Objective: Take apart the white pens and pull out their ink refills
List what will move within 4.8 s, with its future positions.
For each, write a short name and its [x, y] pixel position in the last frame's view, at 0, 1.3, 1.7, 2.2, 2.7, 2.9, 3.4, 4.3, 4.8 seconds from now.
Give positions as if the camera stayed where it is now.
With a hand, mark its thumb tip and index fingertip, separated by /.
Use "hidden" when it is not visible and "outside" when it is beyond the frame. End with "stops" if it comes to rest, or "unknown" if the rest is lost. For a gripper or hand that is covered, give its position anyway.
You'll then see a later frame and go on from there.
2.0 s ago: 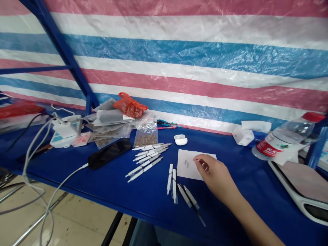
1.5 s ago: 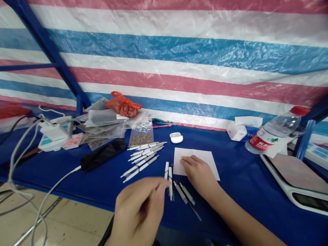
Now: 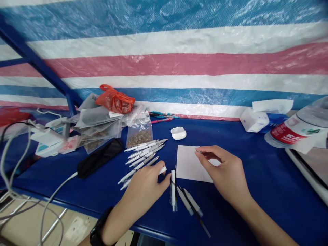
white pen barrel: [162, 170] [159, 180] stops
white pen barrel: [173, 189] [172, 190] [175, 207] [178, 211] [182, 204] [186, 192] [196, 160] hidden hidden
black ink refill: [175, 169] [179, 177] [181, 188] [184, 193] [186, 187] [189, 178] [221, 145] [195, 149] [186, 145]
small metal spring: hidden hidden [187, 188] [188, 191] [192, 180] hidden hidden [191, 165] [191, 165]
left hand: [165, 175]/[161, 178] [163, 197]/[165, 184] [176, 204]/[177, 214] [178, 210]/[178, 226] [183, 203]/[185, 218] [190, 192]/[193, 200] [208, 160]/[202, 168] [196, 156]/[195, 161] [193, 150]/[190, 159]
right hand: [199, 152]/[196, 153] [200, 158]/[197, 157] [190, 175]/[188, 174] [191, 183]/[190, 181] [186, 187]/[183, 186] [192, 175]/[189, 176] [248, 138]/[244, 137] [204, 149]/[203, 148] [279, 163]/[273, 154]

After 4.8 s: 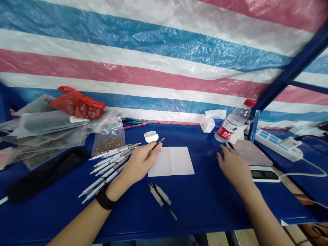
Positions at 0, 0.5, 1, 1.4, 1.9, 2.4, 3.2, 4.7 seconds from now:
grey pen grip with silver tip: [163, 194] [163, 194] [163, 194] [163, 194] [165, 181] [181, 146] [173, 151] [160, 154]
black ink refill: [156, 145] [149, 138] [138, 137] [145, 141] [153, 146] [160, 151] [166, 158] hidden
left hand: [160, 146]/[159, 155] [152, 140]/[150, 150] [144, 134]/[138, 152] [137, 128]/[134, 154] [143, 130]/[136, 155] [162, 150]/[148, 164] [165, 166]/[168, 162] [158, 158]/[155, 165]
right hand: [219, 151]/[217, 145] [213, 157]/[207, 157] [165, 158]/[161, 162] [159, 189]/[160, 188] [164, 186]/[164, 182] [181, 146]/[184, 145] [175, 152]/[178, 150] [166, 156]/[174, 168]

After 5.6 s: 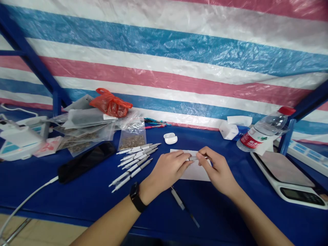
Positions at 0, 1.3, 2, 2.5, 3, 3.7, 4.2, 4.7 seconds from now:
white pen barrel: [155, 178] [155, 178] [165, 174] [175, 141] [189, 169] [186, 168] hidden hidden
white pen barrel: [190, 159] [145, 166] [137, 178] stops
grey pen grip with silver tip: [198, 158] [155, 157] [156, 162] stops
grey pen grip with silver tip: [177, 198] [177, 198] [178, 188] [177, 185] [224, 148] [213, 153] [199, 161] [207, 161]
black ink refill: [190, 213] [190, 213] hidden hidden [210, 162] [196, 161] [191, 151] [191, 151]
left hand: [191, 161]/[190, 162] [149, 163]/[147, 165] [155, 178]/[159, 181] [173, 146]/[177, 145] [193, 172]/[198, 178] [196, 169]/[198, 177] [191, 154]/[185, 174] [192, 154]/[186, 174]
right hand: [198, 153]/[199, 164] [181, 206]/[190, 199] [188, 191]/[183, 192] [187, 190]/[182, 192] [217, 152]/[215, 158] [204, 156]/[204, 160] [198, 166]/[196, 165] [194, 171]/[192, 169]

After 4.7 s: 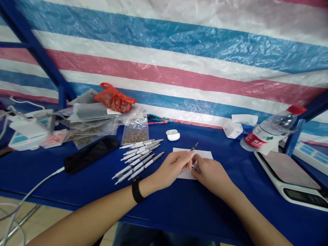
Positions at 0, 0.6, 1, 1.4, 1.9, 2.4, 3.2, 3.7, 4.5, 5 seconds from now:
grey pen grip with silver tip: [210, 158] [228, 157] [227, 157] [227, 157] [227, 158] [228, 158] [227, 160] [220, 164] stops
black ink refill: [194, 148] [210, 164] [209, 165] [207, 162] [207, 163] [207, 163] [205, 162] hidden hidden hidden
small metal spring: hidden [214, 159] [211, 161] [209, 158] [209, 160] [210, 159] [206, 160] hidden hidden hidden
left hand: [195, 150]/[188, 170] [207, 168]/[185, 188] [208, 169]/[184, 188] [206, 166]/[184, 187] [207, 166]/[184, 185] [206, 165]/[183, 184] [205, 164]/[184, 183] [202, 160]/[181, 180] [207, 170]/[181, 181] [207, 170]/[181, 180]
right hand: [196, 168]/[193, 166] [214, 155]/[212, 161] [212, 158]/[210, 163] [211, 155]/[209, 160] [210, 156]/[209, 161] [211, 155]/[209, 161] [209, 157]/[208, 163] [201, 164]/[200, 167] [214, 150]/[212, 166] [215, 149]/[213, 168]

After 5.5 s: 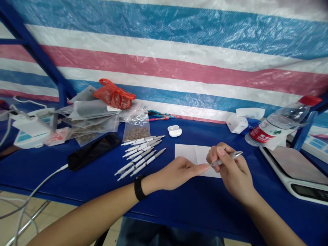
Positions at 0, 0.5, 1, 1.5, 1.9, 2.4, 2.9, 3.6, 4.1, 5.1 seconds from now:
white pen barrel: hidden hidden hidden hidden hidden [189, 166] [189, 158] [187, 161] [186, 158] [189, 154]
grey pen grip with silver tip: [228, 158] [227, 161] [230, 159] [224, 159] [212, 160] [209, 159] [204, 152] [201, 159] [199, 156] [200, 154]
left hand: [211, 166]/[183, 176] [210, 163]/[183, 175] [210, 164]/[183, 175] [210, 164]/[183, 174] [198, 171]/[197, 179] [203, 163]/[201, 173] [199, 156]/[189, 168] [189, 161]/[190, 165] [187, 158]/[187, 163] [185, 156]/[186, 158]
right hand: [217, 147]/[214, 163] [218, 149]/[212, 164] [219, 147]/[212, 161] [210, 150]/[204, 163] [200, 154]/[188, 151] [197, 157]/[189, 142] [200, 151]/[202, 158] [203, 146]/[213, 169] [202, 146]/[208, 167] [194, 152]/[199, 163]

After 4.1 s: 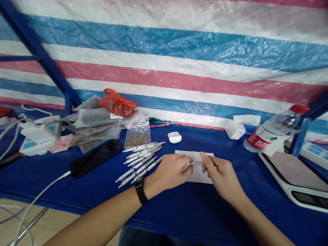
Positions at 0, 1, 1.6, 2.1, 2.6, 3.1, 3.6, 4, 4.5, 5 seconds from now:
white pen barrel: [187, 165] [189, 161] [192, 160] [194, 159] [194, 160] [191, 162] [197, 170] [197, 163] stops
grey pen grip with silver tip: [199, 163] [199, 161] [201, 160] [203, 157] [204, 159] [204, 159] [206, 161] [207, 156] stops
left hand: [187, 165]/[187, 170] [185, 163]/[187, 165] [187, 162]/[190, 153] [191, 161]/[191, 161] [193, 163]/[192, 163] [194, 165]/[190, 174] [210, 175]/[195, 180] [206, 164]/[200, 171] [202, 164]/[201, 166] [202, 164]/[197, 166]
right hand: [201, 153]/[207, 174] [194, 159]/[199, 170] [197, 155]/[199, 168] [205, 148]/[210, 167] [205, 150]/[208, 168] [204, 153]/[207, 168] [206, 157]/[203, 161] [204, 157]/[200, 146] [206, 154]/[206, 146] [205, 157]/[206, 143]

